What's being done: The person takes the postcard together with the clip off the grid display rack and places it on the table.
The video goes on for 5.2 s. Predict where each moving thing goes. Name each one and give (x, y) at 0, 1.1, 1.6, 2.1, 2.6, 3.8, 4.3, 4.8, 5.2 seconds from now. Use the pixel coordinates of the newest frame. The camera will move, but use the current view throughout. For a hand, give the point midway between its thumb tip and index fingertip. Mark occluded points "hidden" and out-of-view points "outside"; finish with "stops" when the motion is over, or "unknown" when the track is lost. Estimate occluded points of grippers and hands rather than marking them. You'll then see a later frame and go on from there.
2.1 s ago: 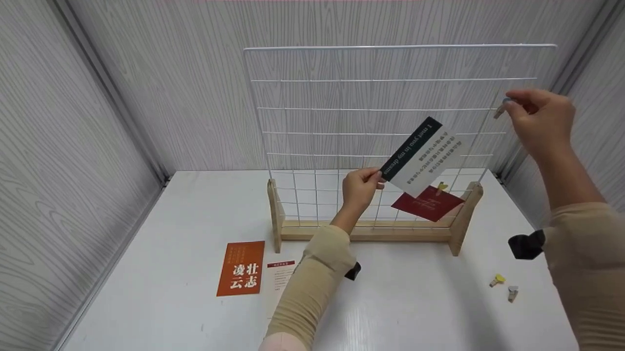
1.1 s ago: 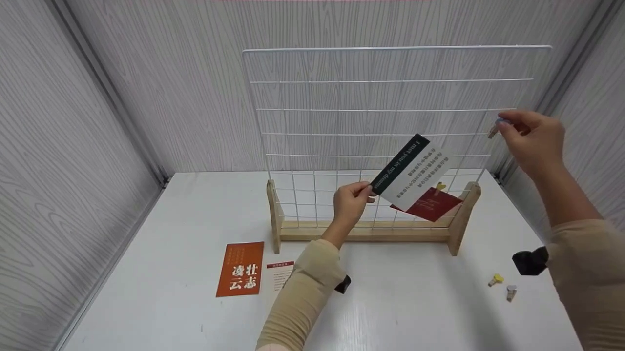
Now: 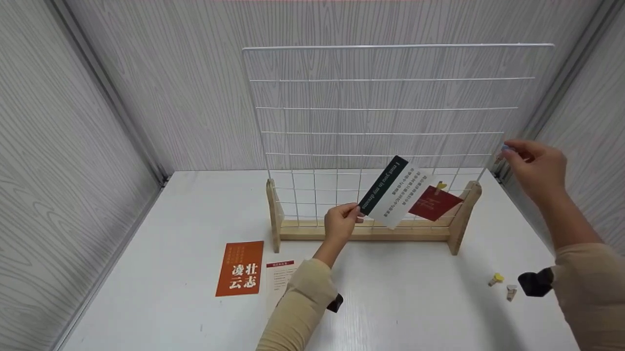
green and white postcard: (395, 192) (378, 212) (369, 219) (358, 229) (351, 239) (335, 267) stops
wooden clip with blue decoration: (503, 153) (507, 175) (512, 190) (522, 208) (522, 226) (525, 266) (521, 273) (520, 284) (518, 291)
left hand: (356, 202) (343, 223) (334, 230) (328, 241) (323, 254) (313, 282) (313, 285) stops
right hand: (501, 143) (507, 166) (512, 180) (520, 198) (518, 217) (519, 254) (519, 261) (521, 269) (519, 276)

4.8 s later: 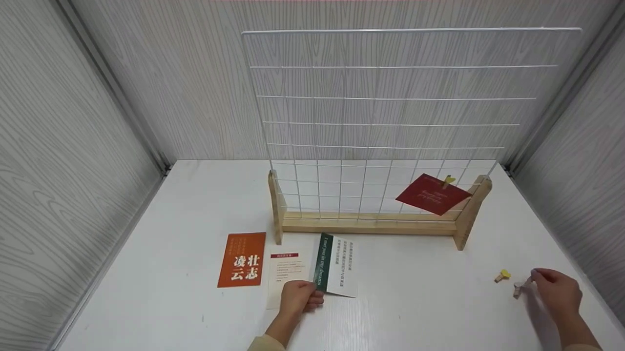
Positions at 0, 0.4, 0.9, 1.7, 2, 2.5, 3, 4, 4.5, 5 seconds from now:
left hand: (312, 281) (312, 282) (313, 283) (310, 282) (310, 279) (308, 264) (299, 247) (313, 219) (326, 208) (342, 200)
right hand: (529, 266) (528, 273) (528, 278) (530, 280) (532, 279) (539, 281) (547, 278) unknown

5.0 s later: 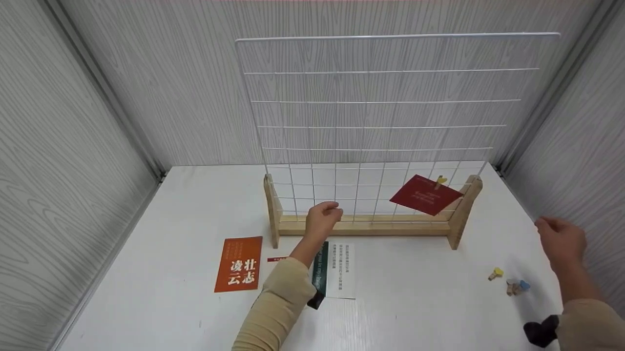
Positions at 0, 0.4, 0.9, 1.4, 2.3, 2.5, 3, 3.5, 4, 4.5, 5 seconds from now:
left hand: (337, 203) (347, 200) (358, 197) (369, 194) (377, 194) (378, 194) (382, 194) (387, 196) (387, 198) (390, 200) (392, 202)
right hand: (534, 214) (527, 207) (510, 197) (489, 187) (458, 176) (453, 175) (444, 174) (440, 174) (438, 174) stops

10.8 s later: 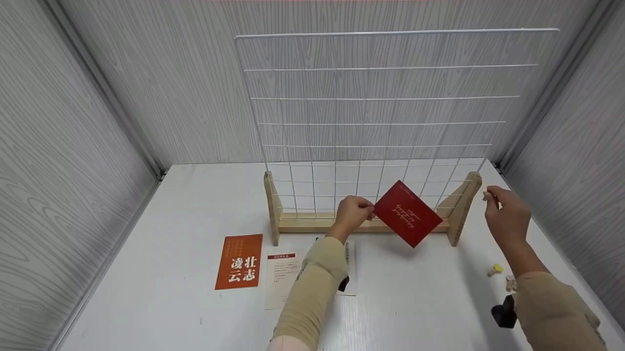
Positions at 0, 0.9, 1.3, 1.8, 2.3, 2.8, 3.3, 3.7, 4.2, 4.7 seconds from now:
dark red postcard: (407, 214) (400, 222) (397, 229) (395, 237) (388, 248) (389, 253) (391, 256) stops
wooden clip with yellow decoration: (485, 196) (516, 215) (528, 228) (540, 243) (549, 265) (545, 276) (544, 284) (539, 288) (527, 293) (527, 293)
left hand: (369, 204) (366, 205) (365, 208) (365, 211) (363, 215) (362, 220) (363, 224) (362, 225) (360, 227) (360, 230)
right hand: (483, 186) (517, 201) (530, 214) (544, 229) (555, 251) (551, 263) (549, 272) (546, 276) (542, 280) (539, 281)

